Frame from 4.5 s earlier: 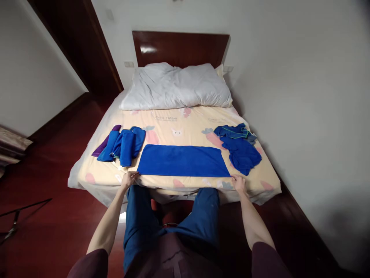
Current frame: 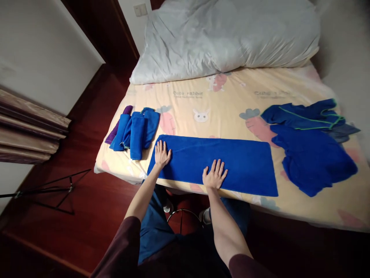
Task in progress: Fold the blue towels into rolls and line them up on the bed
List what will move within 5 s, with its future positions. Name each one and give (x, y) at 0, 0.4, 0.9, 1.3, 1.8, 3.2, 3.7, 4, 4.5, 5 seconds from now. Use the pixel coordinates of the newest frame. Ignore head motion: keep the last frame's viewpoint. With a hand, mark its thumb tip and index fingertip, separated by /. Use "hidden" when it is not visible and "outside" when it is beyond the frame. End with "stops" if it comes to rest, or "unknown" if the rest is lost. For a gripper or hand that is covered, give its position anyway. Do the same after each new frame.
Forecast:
left hand: (171, 151)/(165, 142) (171, 143)/(163, 135) (173, 145)/(166, 135) (175, 150)/(170, 141) (172, 164)/(169, 154) (173, 165)/(170, 153) (173, 164)/(170, 153) (173, 164)/(170, 154) (173, 163)/(170, 153) (175, 196)/(174, 183)
right hand: (208, 168)/(215, 160) (208, 168)/(215, 160) (208, 168)/(216, 160) (209, 167)/(216, 158) (208, 167)/(216, 159) (243, 146)/(246, 139) (256, 145)/(263, 137) (256, 162)/(264, 154) (264, 181)/(272, 173) (237, 225)/(245, 217)

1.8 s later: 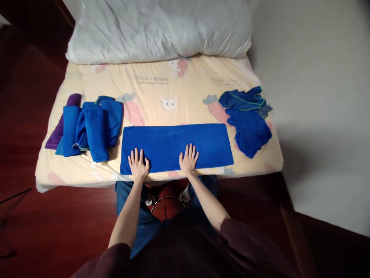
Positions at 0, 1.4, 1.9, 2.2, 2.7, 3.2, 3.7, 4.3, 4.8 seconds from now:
left hand: (146, 158)/(142, 148) (147, 158)/(142, 147) (148, 158)/(143, 147) (148, 158)/(143, 147) (148, 157)/(143, 147) (154, 188)/(152, 177) (174, 211)/(178, 208) (183, 178)/(185, 176) (180, 167)/(185, 162)
right hand: (182, 153)/(188, 145) (208, 130)/(210, 123) (217, 128)/(221, 120) (218, 142)/(223, 134) (224, 156)/(229, 149) (210, 196)/(214, 187) (199, 196)/(210, 187) stops

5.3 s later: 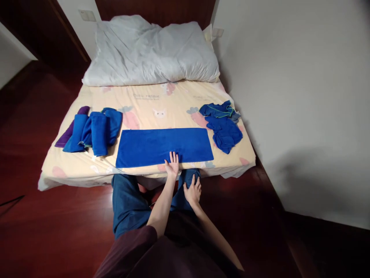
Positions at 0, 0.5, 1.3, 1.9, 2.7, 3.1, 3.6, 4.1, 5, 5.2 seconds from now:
blue towel: (165, 147) (165, 147) (161, 148) (161, 146) (167, 144) (155, 132) (151, 131) (156, 156) (158, 135) (159, 146)
left hand: (167, 157)/(170, 151) (166, 157)/(170, 152) (167, 158)/(171, 151) (167, 158)/(171, 152) (146, 152)/(147, 156) (105, 111)/(105, 120) (96, 110)/(97, 108) (96, 155)/(97, 151) (134, 155)/(132, 155) (139, 165)/(139, 168)
right hand: (186, 183)/(195, 175) (186, 177)/(191, 171) (167, 128)/(168, 129) (165, 127)/(166, 125) (178, 111)/(182, 110) (193, 110)/(194, 106) (196, 117)/(198, 116) (196, 147)/(199, 143) (181, 149)/(184, 148) (176, 160)/(180, 159)

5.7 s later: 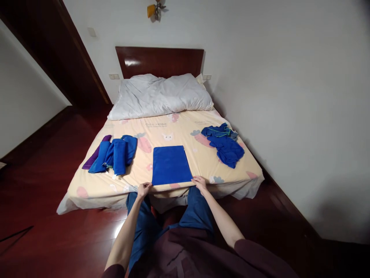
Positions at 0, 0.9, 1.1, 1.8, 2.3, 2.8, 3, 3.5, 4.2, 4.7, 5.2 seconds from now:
left hand: (151, 184)/(152, 185) (153, 186)/(152, 186) (155, 179)/(154, 174) (159, 178)/(157, 170) (161, 178)/(157, 170) (165, 153)/(162, 148) (165, 154)/(162, 149) (165, 153)/(163, 148) (181, 164)/(181, 158) (195, 175)/(194, 167) (178, 162)/(180, 160)
right hand: (191, 179)/(193, 178) (191, 180)/(192, 177) (183, 174)/(183, 167) (179, 157)/(182, 152) (182, 152)/(186, 148) stops

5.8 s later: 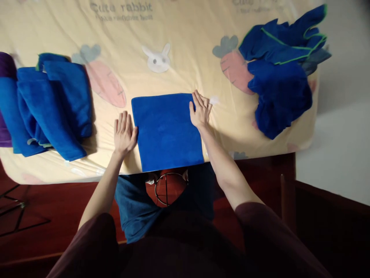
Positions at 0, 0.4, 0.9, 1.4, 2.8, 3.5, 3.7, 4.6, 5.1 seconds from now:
left hand: (137, 130)/(130, 115) (130, 154)/(126, 140) (126, 160)/(123, 147) (151, 187)/(145, 173) (140, 183)/(141, 177) (137, 182)/(141, 176) (137, 178)/(141, 173) (134, 167)/(135, 169) (133, 163)/(136, 163)
right hand: (191, 103)/(191, 92) (190, 104)/(190, 95) (206, 165)/(207, 149) (203, 187)/(204, 176) (195, 175)/(195, 175) (195, 175)/(188, 167) (194, 173)/(188, 166) (194, 158)/(195, 159) (193, 153)/(194, 157)

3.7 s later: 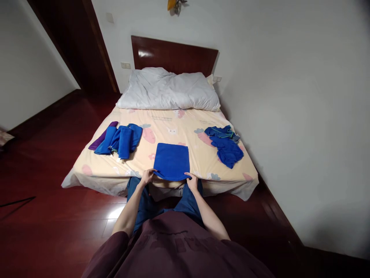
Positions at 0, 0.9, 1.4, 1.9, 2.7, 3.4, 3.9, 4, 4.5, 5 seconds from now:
left hand: (154, 173)/(157, 171) (155, 167)/(154, 169) (154, 166)/(155, 168) (155, 166)/(155, 168) (162, 175)/(164, 166) (156, 172)/(161, 166) (150, 176)/(156, 170) (150, 175)/(155, 170) (152, 170)/(152, 169) (152, 168)/(151, 171)
right hand: (188, 178)/(185, 173) (188, 167)/(189, 171) (188, 168)/(189, 172) (188, 168)/(189, 170) (180, 177)/(178, 169) (188, 172)/(184, 167) (192, 177)/(187, 171) (193, 176)/(188, 171) (191, 172)/(190, 173) (190, 171)/(190, 173)

